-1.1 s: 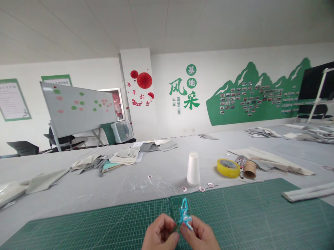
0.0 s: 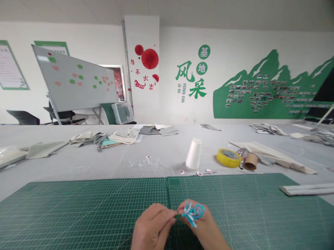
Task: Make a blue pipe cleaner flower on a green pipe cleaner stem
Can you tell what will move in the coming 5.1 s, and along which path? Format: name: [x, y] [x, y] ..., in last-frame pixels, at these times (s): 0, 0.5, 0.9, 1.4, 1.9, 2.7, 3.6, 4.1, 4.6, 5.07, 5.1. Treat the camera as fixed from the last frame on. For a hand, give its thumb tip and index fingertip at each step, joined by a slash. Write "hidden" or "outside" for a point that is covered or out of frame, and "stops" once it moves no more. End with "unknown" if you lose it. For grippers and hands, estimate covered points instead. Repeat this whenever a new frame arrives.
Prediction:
blue pipe cleaner flower with green stem: [189, 213] [199, 236] [199, 240] [190, 223] [184, 207] [190, 218] [193, 233] [183, 206] [181, 202] stops
left hand: [172, 218]/[181, 218] [176, 225]/[183, 231] [178, 229]/[184, 233] [173, 219]/[178, 225] [165, 208]/[172, 210] [171, 215]/[178, 218] [174, 222]/[180, 228] [165, 209]/[172, 211] stops
right hand: [176, 213]/[179, 218] [181, 218]/[186, 221] [182, 220]/[188, 224] [187, 222]/[187, 233] [185, 230]/[181, 239] [178, 215]/[183, 226] [184, 214]/[185, 224] [183, 228]/[179, 238] [181, 226]/[178, 238] [179, 219]/[184, 232] [179, 219]/[185, 232]

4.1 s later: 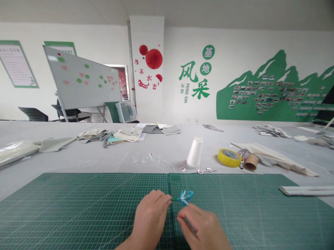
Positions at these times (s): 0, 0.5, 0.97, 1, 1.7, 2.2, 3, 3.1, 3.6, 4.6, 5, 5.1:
blue pipe cleaner flower with green stem: [184, 198] [182, 195] [182, 194] [182, 194] [198, 231] [193, 223] [184, 196] [184, 196] [195, 219] [197, 229] [188, 201] [187, 199]
left hand: [167, 200]/[173, 202] [167, 199]/[172, 202] [168, 199]/[173, 202] [168, 199]/[173, 202] [180, 219]/[182, 225] [177, 213]/[178, 221] [168, 199]/[172, 204] [168, 199]/[172, 204] [176, 210]/[180, 214] [180, 217]/[181, 222] [171, 205]/[175, 210] [170, 203]/[174, 207]
right hand: [183, 217]/[179, 225] [181, 216]/[178, 226] [179, 210]/[184, 221] [179, 210]/[185, 221] [182, 205]/[186, 213] [185, 205]/[185, 214] [183, 221]/[180, 230] [183, 220]/[180, 230] [182, 207]/[186, 216] [187, 203]/[190, 213] [185, 217]/[182, 226] [184, 218]/[182, 227]

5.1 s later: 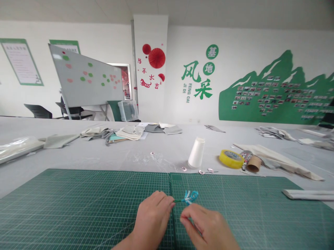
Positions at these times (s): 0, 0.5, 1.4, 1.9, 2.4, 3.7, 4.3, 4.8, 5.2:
blue pipe cleaner flower with green stem: [188, 199] [184, 192] [200, 227] [199, 225] [196, 209] [185, 190] [198, 214] [203, 230] [200, 228]
left hand: [171, 202]/[175, 206] [169, 198]/[173, 204] [180, 216]/[181, 223] [181, 218]/[182, 221] [175, 210]/[182, 210] [167, 197]/[172, 202] [174, 208]/[180, 213] [176, 214]/[182, 221] [174, 213]/[179, 219]
right hand: [185, 218]/[183, 226] [183, 216]/[183, 227] [183, 206]/[186, 213] [188, 202]/[191, 211] [189, 204]/[187, 212] [183, 209]/[183, 220] [183, 206]/[188, 214] [187, 200]/[190, 209] [189, 202]/[190, 212]

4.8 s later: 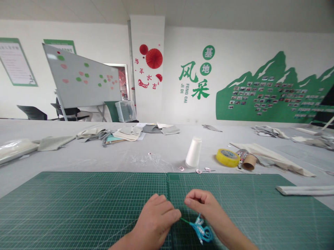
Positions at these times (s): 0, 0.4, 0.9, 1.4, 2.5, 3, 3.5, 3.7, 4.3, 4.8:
blue pipe cleaner flower with green stem: [199, 228] [196, 226] [186, 197] [186, 195] [196, 226] [186, 195] [183, 191] [188, 199] [201, 229] [199, 230]
left hand: [173, 214]/[179, 220] [171, 213]/[176, 219] [166, 202]/[171, 205] [167, 201]/[172, 205] [175, 217]/[177, 224] [167, 201]/[172, 205] [166, 199]/[171, 203] [168, 202]/[173, 206] [174, 214]/[178, 223] [173, 218]/[177, 226]
right hand: [184, 199]/[187, 208] [186, 201]/[187, 211] [184, 215]/[181, 224] [181, 209]/[187, 220] [186, 206]/[189, 216] [183, 214]/[182, 225] [182, 214]/[182, 224] [182, 207]/[188, 220] [184, 198]/[186, 207] [186, 202]/[188, 212]

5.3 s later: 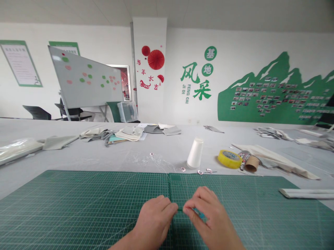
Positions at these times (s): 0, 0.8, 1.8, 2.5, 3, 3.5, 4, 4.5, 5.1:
blue pipe cleaner flower with green stem: [197, 214] [185, 191] [201, 233] [188, 200] [183, 191] [195, 213] [202, 234] [196, 215] [184, 191]
left hand: [172, 210]/[177, 214] [167, 198]/[172, 202] [174, 217]/[177, 225] [169, 204]/[173, 210] [166, 197]/[171, 202] [173, 204]/[176, 213] [175, 216]/[178, 226] [171, 210]/[174, 218] [168, 198]/[172, 203]
right hand: [186, 205]/[186, 215] [182, 214]/[183, 222] [186, 202]/[189, 209] [184, 212]/[183, 221] [181, 215]/[181, 224] [182, 205]/[189, 213] [185, 201]/[190, 210] [185, 209]/[184, 218] [181, 212]/[183, 221]

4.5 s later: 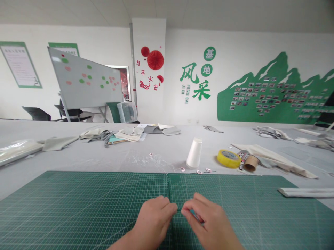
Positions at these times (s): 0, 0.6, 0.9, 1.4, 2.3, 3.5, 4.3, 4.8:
blue pipe cleaner flower with green stem: [195, 214] [184, 191] [193, 209] [203, 235] hidden [196, 215] [203, 239] [188, 201]
left hand: [170, 209]/[173, 218] [167, 198]/[171, 202] [171, 205]/[175, 211] [175, 216]/[179, 226] [171, 208]/[174, 215] [176, 207]/[177, 219] [178, 221]/[179, 232] [170, 206]/[172, 218]
right hand: [184, 208]/[184, 218] [181, 212]/[182, 220] [181, 211]/[189, 218] [183, 203]/[188, 209] [185, 210]/[183, 217] [183, 205]/[188, 213] [185, 210]/[188, 219] [184, 212]/[181, 223]

